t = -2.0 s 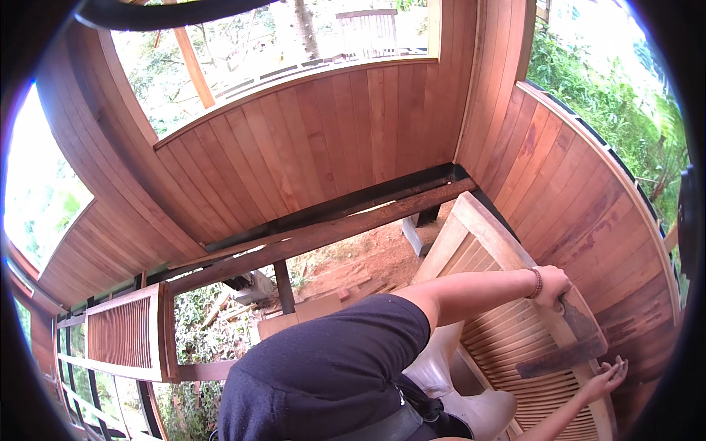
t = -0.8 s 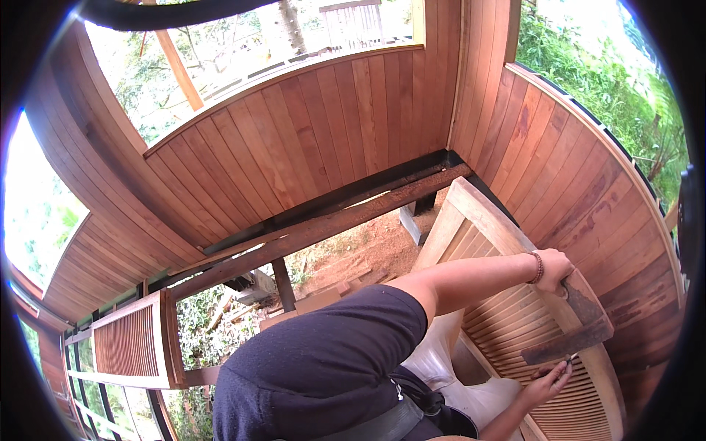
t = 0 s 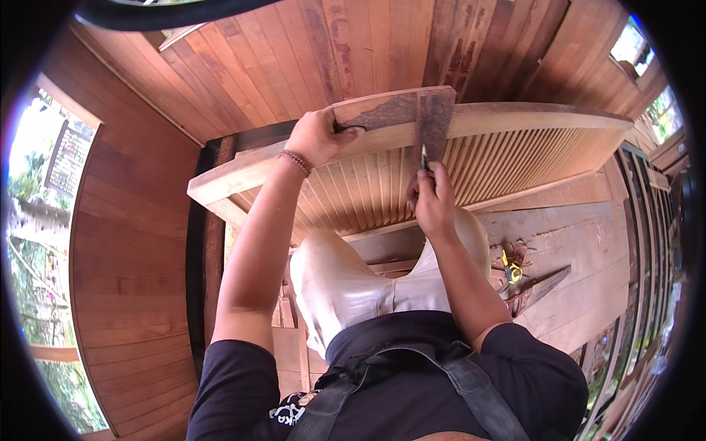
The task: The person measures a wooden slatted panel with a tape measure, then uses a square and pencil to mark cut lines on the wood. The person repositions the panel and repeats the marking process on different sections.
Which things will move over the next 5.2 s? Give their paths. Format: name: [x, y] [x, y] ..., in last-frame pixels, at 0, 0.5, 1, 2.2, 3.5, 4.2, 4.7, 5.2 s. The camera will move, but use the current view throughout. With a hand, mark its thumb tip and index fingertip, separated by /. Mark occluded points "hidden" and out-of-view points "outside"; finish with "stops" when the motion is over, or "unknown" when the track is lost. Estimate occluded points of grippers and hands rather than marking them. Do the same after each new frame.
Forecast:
metal try square: [419, 112] [416, 114] [419, 114] [423, 117] [478, 296] [486, 290] [498, 280] [498, 280]
short pencil: [425, 160] [411, 136] [412, 160] [473, 158] hidden hidden hidden hidden
louvered wooden panel: [458, 165] [458, 165] [458, 165] [458, 165] [476, 155] [452, 163] [472, 163] [462, 167]
left hand: [359, 133]/[348, 119] [355, 134]/[342, 122] [356, 134]/[343, 122] [355, 132]/[343, 121] [352, 154]/[333, 132] [361, 160]/[342, 139] [358, 161]/[336, 143] [351, 158]/[329, 138]
right hand: [419, 170]/[416, 171] [408, 146]/[404, 150] [409, 163]/[404, 169] [435, 164]/[456, 147] [461, 317]/[465, 319] [675, 294]/[680, 264] unknown

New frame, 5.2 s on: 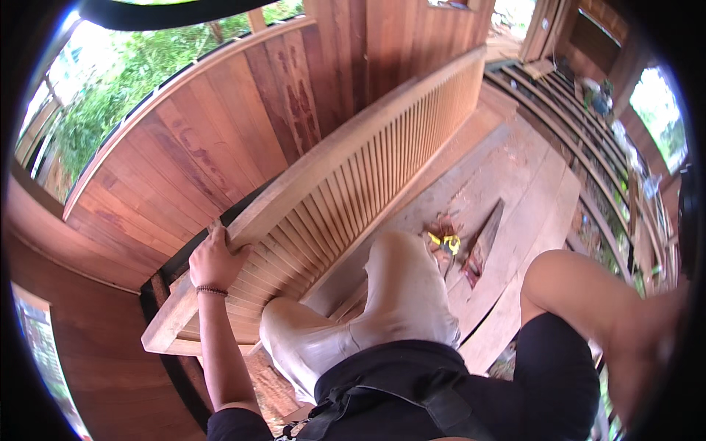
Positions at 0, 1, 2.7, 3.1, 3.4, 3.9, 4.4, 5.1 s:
louvered wooden panel: [347, 193] [316, 207] [326, 208] stops
hand saw with reddish handle: [482, 245] [487, 234] [325, 260] [327, 257] [335, 257] [319, 242] [321, 243] [304, 225]
left hand: [246, 249]/[222, 243] [255, 249]/[232, 239] [261, 207]/[254, 231] stops

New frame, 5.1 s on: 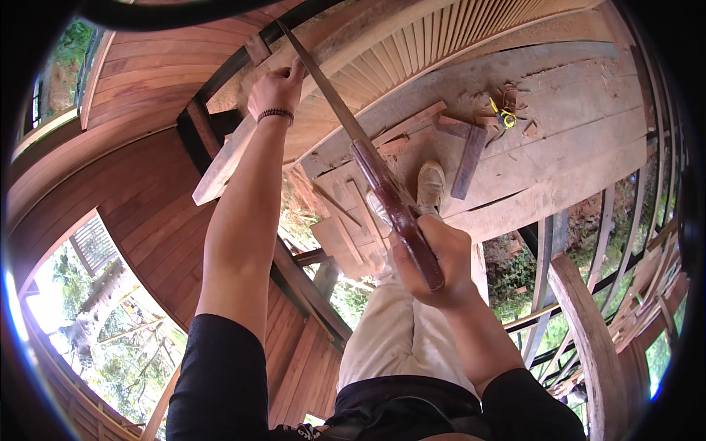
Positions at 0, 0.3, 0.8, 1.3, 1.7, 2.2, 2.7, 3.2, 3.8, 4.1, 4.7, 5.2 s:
louvered wooden panel: [386, 57] [385, 58] [386, 54] [387, 52] [384, 50] [381, 52] [382, 53] [390, 51] [393, 92] [394, 97] [413, 102] [414, 106]
hand saw with reddish handle: [360, 141] [376, 164] [352, 119] [359, 137] [358, 132] [380, 167] [383, 167] [366, 133] [433, 133] [458, 132] [417, 199] [407, 226]
left hand: [303, 58]/[292, 73] [301, 57]/[290, 72] [303, 55]/[292, 71] [297, 56]/[287, 71] [296, 55]/[287, 70] [299, 59]/[290, 73] [301, 62]/[291, 76] [306, 62]/[297, 78] [344, 137]/[332, 115] [361, 165]/[349, 138] [377, 183]/[364, 150] [374, 192]/[367, 152]
right hand: [399, 246]/[418, 254] [410, 254]/[422, 259] [393, 223]/[405, 231] [401, 238]/[409, 240] [400, 227]/[407, 230] [419, 254]/[428, 256] [419, 244]/[426, 245] [406, 211]/[411, 211] [439, 274]/[453, 275] [488, 241]/[497, 242] [444, 308]/[455, 311] [412, 345]/[424, 348]

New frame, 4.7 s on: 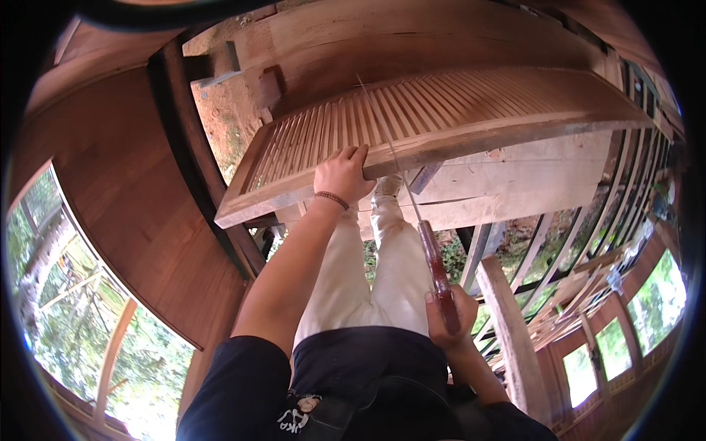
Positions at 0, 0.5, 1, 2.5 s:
hand saw with reddish handle: [417, 212] [406, 232] [407, 250] [409, 259]
right hand: [428, 297]/[435, 299] [405, 322]/[415, 325] [406, 334]/[416, 342] [404, 343]/[413, 349]

